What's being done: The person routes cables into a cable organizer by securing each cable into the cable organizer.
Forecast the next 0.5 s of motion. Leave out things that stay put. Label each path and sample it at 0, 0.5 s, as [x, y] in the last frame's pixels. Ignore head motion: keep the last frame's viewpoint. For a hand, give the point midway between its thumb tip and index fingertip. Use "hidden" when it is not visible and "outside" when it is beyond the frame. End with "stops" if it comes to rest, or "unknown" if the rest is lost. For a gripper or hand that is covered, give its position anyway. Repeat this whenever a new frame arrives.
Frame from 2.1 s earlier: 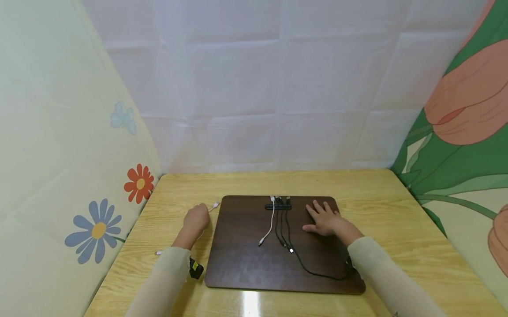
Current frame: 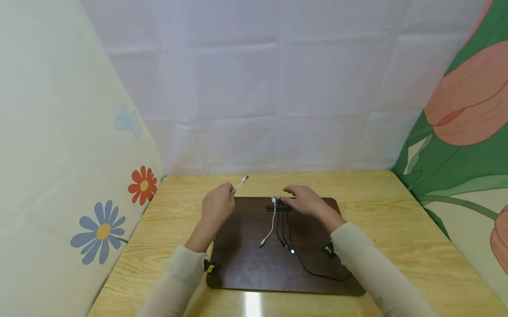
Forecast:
right hand: [285, 195] [270, 186]

